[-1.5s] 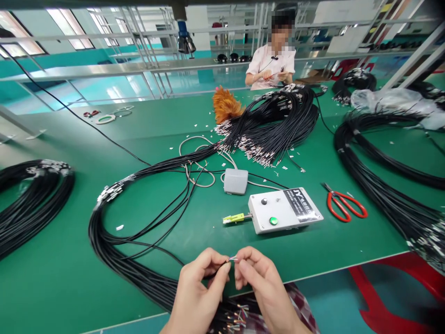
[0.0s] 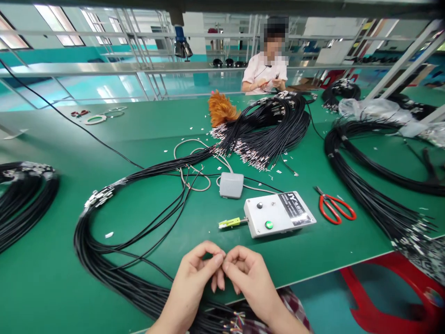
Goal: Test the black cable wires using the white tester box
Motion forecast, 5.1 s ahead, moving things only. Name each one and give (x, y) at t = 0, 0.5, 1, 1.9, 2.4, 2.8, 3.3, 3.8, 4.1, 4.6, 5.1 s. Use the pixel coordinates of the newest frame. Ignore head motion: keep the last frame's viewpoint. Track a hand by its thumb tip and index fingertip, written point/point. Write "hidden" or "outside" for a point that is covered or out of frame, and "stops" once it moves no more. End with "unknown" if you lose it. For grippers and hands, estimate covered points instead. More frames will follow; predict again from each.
black cable with stripped end: (221, 262) (224, 258) (213, 242) (216, 226) (216, 225) (198, 219) hidden hidden hidden hidden hidden
black cable with stripped end: hidden hidden hidden hidden hidden hidden hidden (226, 281) (228, 266) (224, 257) (224, 255)
left hand: (226, 253)/(224, 260) (221, 254)/(223, 266) (212, 241)/(213, 251) (219, 222)/(216, 229) (218, 223)/(215, 230) (199, 213)/(194, 219) (209, 266)/(215, 265) (224, 284)/(227, 289) (226, 266)/(227, 276) (223, 260)/(226, 274) (223, 259)/(226, 274)
right hand: (219, 257)/(226, 270) (232, 260)/(230, 263) (233, 235)/(231, 235) (234, 226)/(235, 222) (274, 242)/(269, 242) (271, 251)/(262, 249) (257, 267)/(244, 264) (251, 266)/(243, 263) (242, 260)/(235, 263) (233, 249)/(232, 256) (230, 250)/(228, 256)

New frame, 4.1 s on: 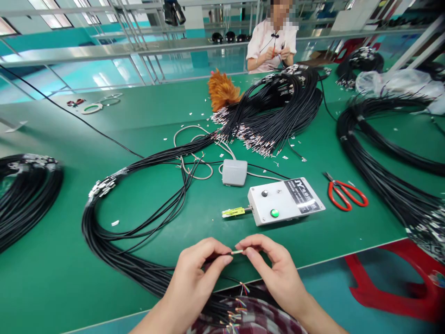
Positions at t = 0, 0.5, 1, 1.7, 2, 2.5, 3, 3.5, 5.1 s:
black cable with stripped end: (231, 253) (227, 245) (228, 243) (224, 242) (225, 240) (218, 223) (218, 217) (218, 218) (174, 162)
left hand: (230, 254)/(231, 264) (226, 248)/(230, 261) (226, 247)/(229, 261) (225, 237)/(222, 241) (227, 236)/(223, 244) (216, 223)/(220, 229) (218, 213)/(219, 219) (220, 211)/(220, 217) (175, 167)/(174, 166)
right hand: (246, 248)/(239, 250) (236, 238)/(235, 244) (233, 239)/(231, 244) (229, 243)/(230, 253) (234, 239)/(232, 238) (236, 218)/(236, 216) (239, 209)/(239, 214) (235, 216)/(237, 211) (253, 259)/(243, 258)

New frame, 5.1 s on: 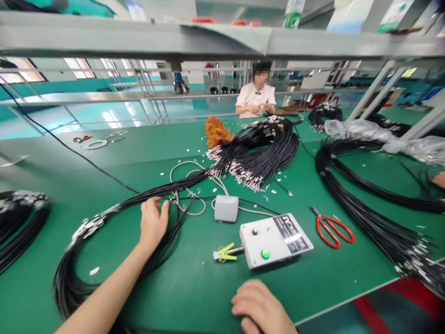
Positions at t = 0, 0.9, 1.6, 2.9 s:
black cable with stripped end: hidden (220, 290) (221, 289) (208, 262)
left hand: (170, 206)/(169, 204) (217, 292)/(220, 303) (223, 285)/(222, 292) (210, 257)/(205, 267)
right hand: (245, 317)/(235, 315) (217, 313)/(221, 297) (216, 289)/(219, 299) (232, 251)/(233, 257)

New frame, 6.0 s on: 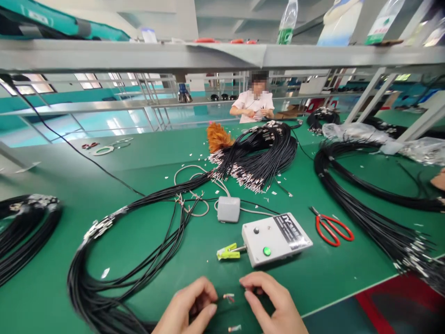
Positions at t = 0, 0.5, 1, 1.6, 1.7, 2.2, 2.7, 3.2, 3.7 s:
black cable with stripped end: (220, 298) (223, 293) (218, 289) (219, 289) (217, 284) (216, 275) (214, 259) (215, 257) (215, 255)
left hand: (215, 304)/(213, 312) (224, 293)/(222, 305) (230, 293)/(231, 290) (221, 282)/(215, 293) (220, 277)/(213, 289) (214, 271)/(212, 282) (215, 254)/(212, 262) (216, 253)/(213, 261) (217, 252)/(213, 259)
right hand: (250, 291)/(241, 288) (226, 302)/(227, 298) (214, 289)/(219, 297) (229, 286)/(225, 295) (235, 283)/(228, 287) (229, 268)/(233, 271) (231, 252)/(234, 257) (229, 257)/(232, 252) (283, 272)/(273, 267)

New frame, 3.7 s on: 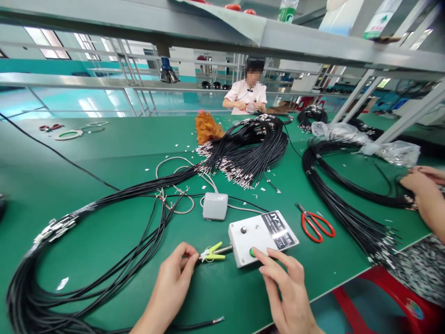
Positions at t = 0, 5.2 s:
left hand: (201, 253)/(196, 261) (207, 313)/(215, 310)
right hand: (270, 273)/(259, 270) (222, 295)/(216, 287)

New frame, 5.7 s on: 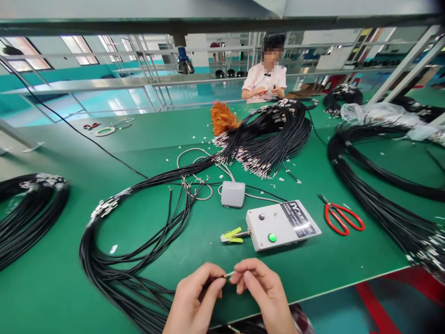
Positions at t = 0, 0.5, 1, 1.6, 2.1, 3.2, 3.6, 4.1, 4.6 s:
black cable with stripped end: (226, 276) (223, 275) (220, 273) (219, 273) (215, 271) (222, 274) (215, 249) (217, 242) (218, 240)
left hand: (225, 277)/(226, 290) (223, 278)/(224, 297) (221, 274)/(222, 289) (221, 274)/(222, 293) (216, 271)/(220, 261) (227, 269)/(223, 286) (217, 246)/(214, 258) (221, 237)/(216, 246) (220, 236)/(218, 245)
right hand: (245, 271)/(235, 272) (230, 263)/(227, 265) (231, 263)/(227, 268) (223, 267)/(223, 272) (218, 268)/(220, 275) (218, 273)/(229, 281) (236, 242)/(238, 239) (237, 232)/(241, 238) (236, 238)/(238, 237)

